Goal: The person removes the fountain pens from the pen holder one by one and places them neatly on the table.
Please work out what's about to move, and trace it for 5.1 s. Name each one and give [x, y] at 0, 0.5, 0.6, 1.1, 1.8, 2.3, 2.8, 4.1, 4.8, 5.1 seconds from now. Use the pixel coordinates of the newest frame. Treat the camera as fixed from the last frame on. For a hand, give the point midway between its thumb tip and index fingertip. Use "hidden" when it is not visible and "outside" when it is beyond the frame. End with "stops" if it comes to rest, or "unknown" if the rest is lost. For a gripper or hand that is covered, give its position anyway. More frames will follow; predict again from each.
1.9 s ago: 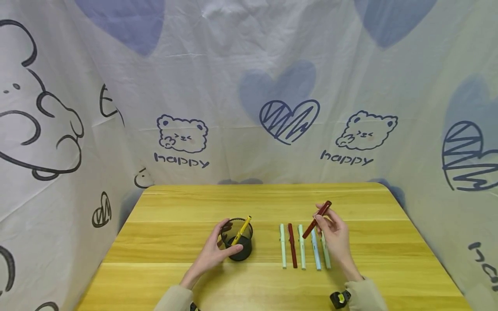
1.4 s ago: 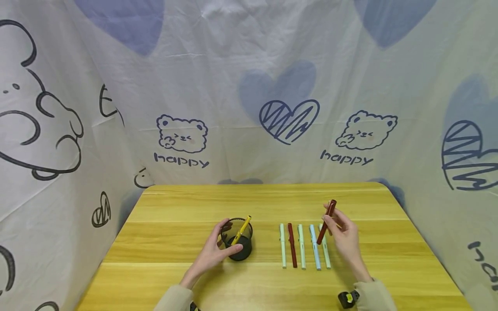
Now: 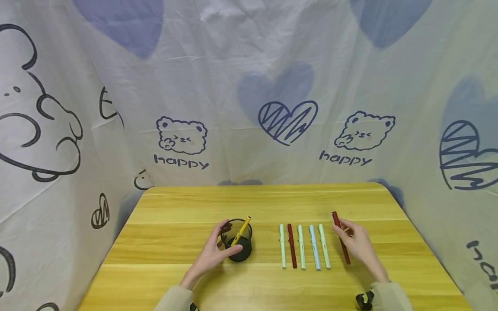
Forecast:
dark red fountain pen: [342, 238] [346, 242] [347, 244] [351, 247] [339, 248] [337, 248] stops
right hand: [328, 219] [332, 224] [333, 224] [337, 228] [327, 231] [325, 230] [325, 229] [325, 229] stops

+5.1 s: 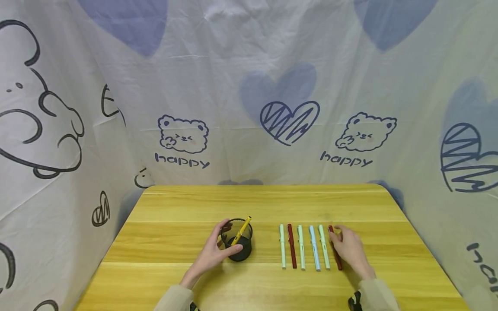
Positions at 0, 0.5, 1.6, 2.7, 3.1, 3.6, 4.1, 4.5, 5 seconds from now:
yellow fountain pen: [240, 234] [240, 234] [240, 234] [242, 237] [244, 236] [248, 231] [257, 228] [271, 225] [288, 223]
right hand: [325, 225] [303, 222] [256, 217] [245, 226] [246, 227] [253, 223] [264, 223] [279, 217] [296, 215]

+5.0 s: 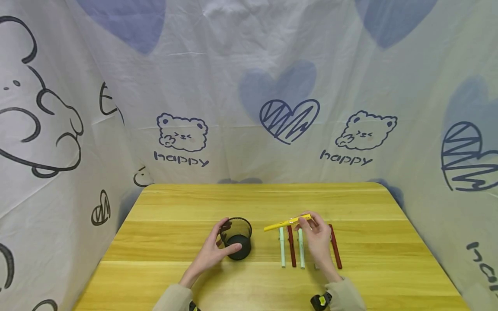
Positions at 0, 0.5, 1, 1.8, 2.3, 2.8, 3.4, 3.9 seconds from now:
yellow fountain pen: [287, 222] [311, 224] [330, 229] [345, 236] [346, 241] [345, 245] stops
right hand: [296, 214] [315, 210] [323, 211] [336, 217] [336, 226] stops

